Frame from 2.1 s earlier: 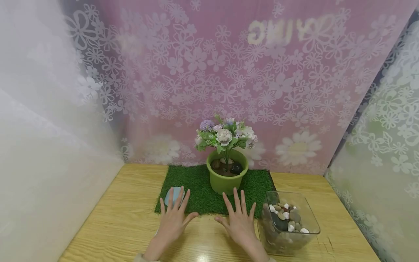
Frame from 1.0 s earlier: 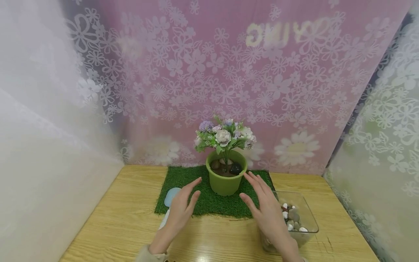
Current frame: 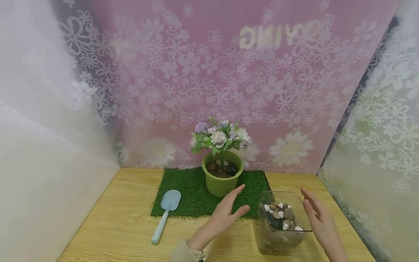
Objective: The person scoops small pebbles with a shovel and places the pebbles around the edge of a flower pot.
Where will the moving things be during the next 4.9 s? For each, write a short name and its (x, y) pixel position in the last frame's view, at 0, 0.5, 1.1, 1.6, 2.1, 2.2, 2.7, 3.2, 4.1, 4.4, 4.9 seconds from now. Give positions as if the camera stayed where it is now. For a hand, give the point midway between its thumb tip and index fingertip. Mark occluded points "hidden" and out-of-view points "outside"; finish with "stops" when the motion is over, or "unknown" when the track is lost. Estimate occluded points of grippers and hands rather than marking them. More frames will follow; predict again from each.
clear plastic container of pebbles: (282, 223) (282, 223) (282, 222) (277, 221) (262, 220) (259, 220) (249, 220) (240, 219) (228, 220) (225, 219) (223, 219)
small white pebble: (281, 214) (281, 214) (281, 214) (276, 214) (260, 213) (257, 212) (248, 212) (239, 212) (227, 211) (224, 211) (222, 211)
large black pebble: (274, 221) (274, 221) (274, 221) (269, 222) (253, 220) (250, 220) (240, 220) (231, 219) (219, 218) (216, 218) (214, 217)
left hand: (250, 193) (269, 207) (270, 208) (265, 208) (249, 208) (247, 208) (237, 207) (228, 206) (215, 205) (213, 205) (211, 204)
right hand: (305, 192) (306, 200) (306, 200) (300, 201) (285, 200) (283, 200) (273, 201) (264, 201) (251, 201) (248, 201) (246, 200)

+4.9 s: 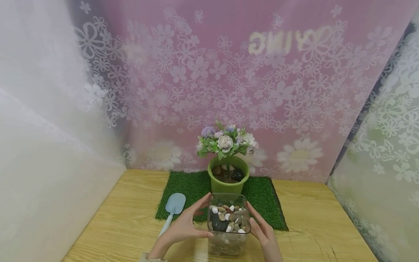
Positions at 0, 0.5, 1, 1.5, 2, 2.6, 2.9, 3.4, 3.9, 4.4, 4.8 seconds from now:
light blue shovel: (172, 213) (172, 213) (172, 213) (172, 213) (172, 213) (172, 213) (171, 214) (170, 214) (166, 210) (163, 210) (171, 202)

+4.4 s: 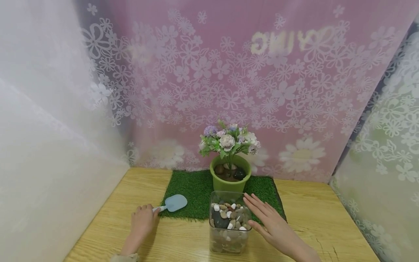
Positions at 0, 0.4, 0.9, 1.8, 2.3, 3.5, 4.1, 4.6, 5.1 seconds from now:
light blue shovel: (166, 207) (174, 198) (184, 184) (207, 184) (210, 190) (220, 200) (226, 205) (224, 206) (223, 208)
small white pebble: (228, 214) (228, 214) (228, 214) (228, 214) (228, 214) (230, 218) (239, 222) stops
left hand: (161, 211) (166, 201) (177, 184) (199, 178) (205, 181) (214, 191) (220, 196) (218, 198) (214, 201)

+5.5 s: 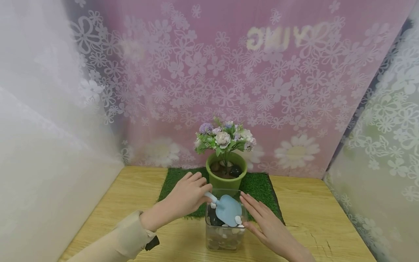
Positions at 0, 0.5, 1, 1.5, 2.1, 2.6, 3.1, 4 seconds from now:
light blue shovel: (221, 205) (220, 206) (222, 206) (219, 207) (220, 208) (219, 209) (218, 206) (202, 179)
small white pebble: (238, 219) (237, 219) (237, 220) (238, 220) (238, 221) (238, 221) (239, 217) (223, 182)
left hand: (215, 196) (213, 198) (216, 198) (212, 200) (208, 201) (206, 201) (204, 198) (188, 176)

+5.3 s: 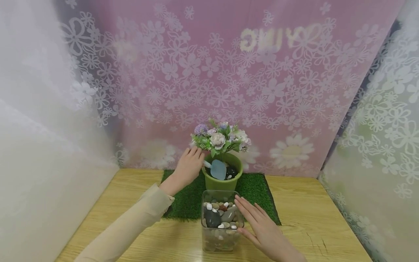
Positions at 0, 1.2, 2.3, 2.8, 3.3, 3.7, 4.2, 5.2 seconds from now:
light blue shovel: (213, 167) (200, 182) (219, 195) (219, 196) (221, 201) (221, 197) (220, 195) (212, 190)
left hand: (207, 160) (192, 176) (215, 185) (217, 186) (220, 190) (220, 186) (217, 184) (213, 176)

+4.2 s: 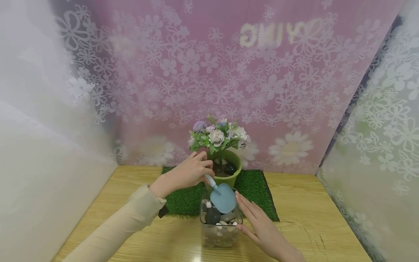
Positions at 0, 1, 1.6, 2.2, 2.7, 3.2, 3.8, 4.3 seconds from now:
light blue shovel: (219, 192) (211, 188) (206, 196) (206, 202) (205, 197) (215, 203) stops
large black pebble: (212, 215) (212, 215) (212, 215) (216, 216) (224, 210) (229, 206) stops
left hand: (216, 182) (212, 173) (212, 179) (209, 190) (203, 187) (210, 195) (204, 194) (203, 193)

